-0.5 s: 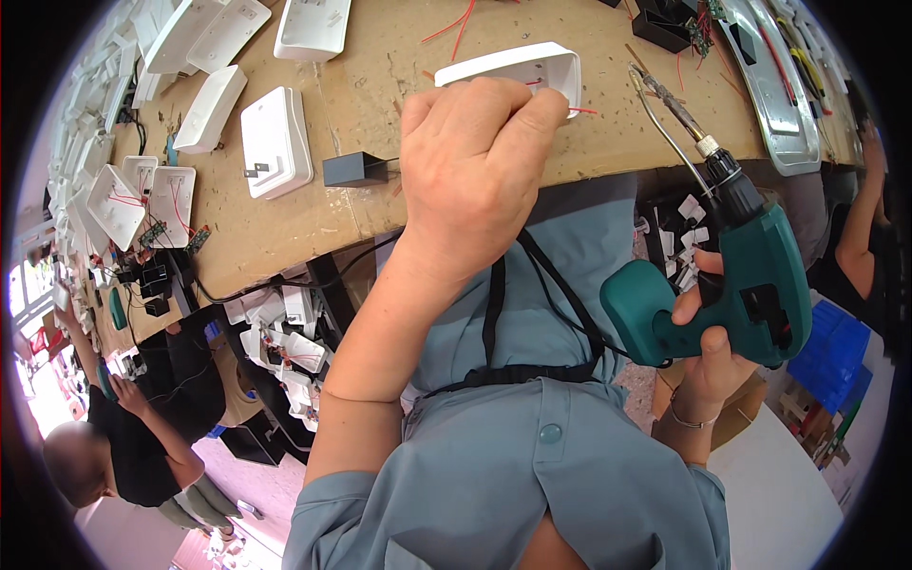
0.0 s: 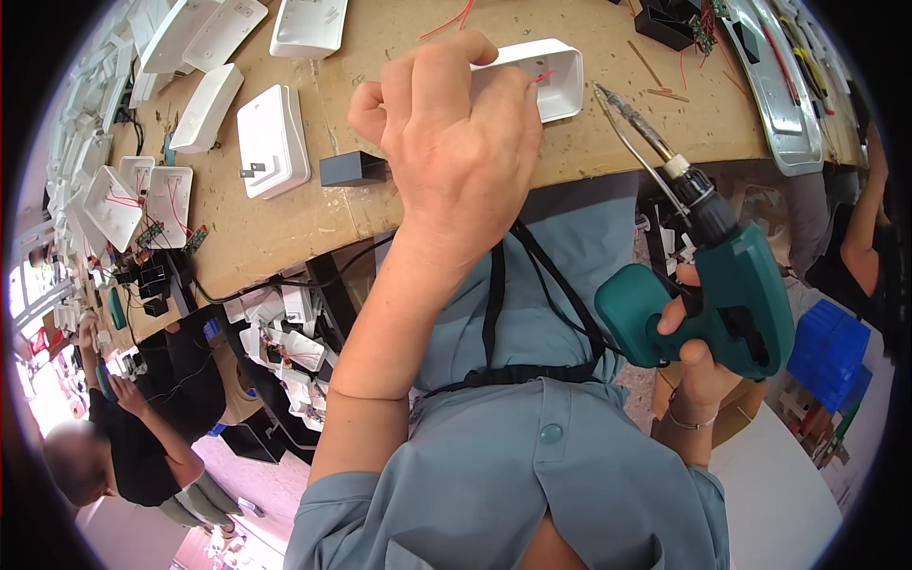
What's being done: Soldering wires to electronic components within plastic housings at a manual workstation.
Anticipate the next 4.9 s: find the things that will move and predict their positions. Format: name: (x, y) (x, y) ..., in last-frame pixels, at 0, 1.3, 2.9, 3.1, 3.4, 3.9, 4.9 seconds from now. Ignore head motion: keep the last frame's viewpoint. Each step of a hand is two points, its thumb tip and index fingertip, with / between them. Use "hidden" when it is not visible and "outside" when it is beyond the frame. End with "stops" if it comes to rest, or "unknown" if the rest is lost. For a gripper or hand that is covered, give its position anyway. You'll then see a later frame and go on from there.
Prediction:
green soldering gun: (724, 289) (699, 223) (703, 231) (702, 228) (700, 227) (707, 243) (699, 226)
right hand: (691, 350)/(707, 259) (663, 287)/(687, 212) (656, 299)/(693, 216) (654, 295)/(691, 217) (651, 293)/(680, 236) (655, 313)/(696, 225) (651, 291)/(690, 209)

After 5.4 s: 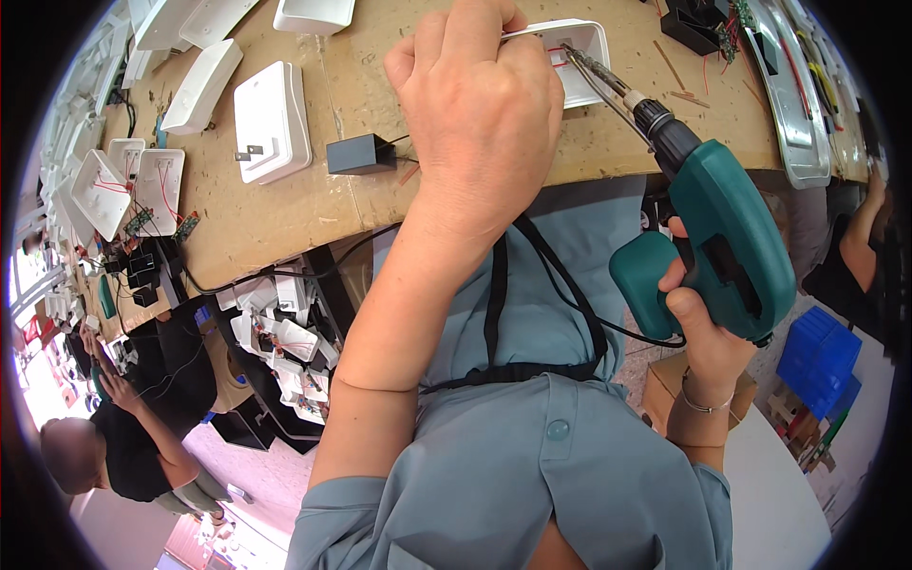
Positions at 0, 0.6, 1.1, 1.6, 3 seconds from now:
green soldering gun: (718, 228) (738, 262) (762, 271) (782, 271) (764, 233)
white plastic housing with red wires: (554, 61) (554, 55) (581, 82) (605, 119) (116, 211)
left hand: (565, 42)/(559, 36) (559, 42)/(555, 32) (541, 82)/(538, 73) (574, 132)/(562, 73) (104, 196)/(73, 154)
right hand: (665, 292)/(705, 212) (684, 328)/(718, 240) (723, 332)/(748, 244) (748, 316)/(772, 236) (746, 272)/(758, 202)

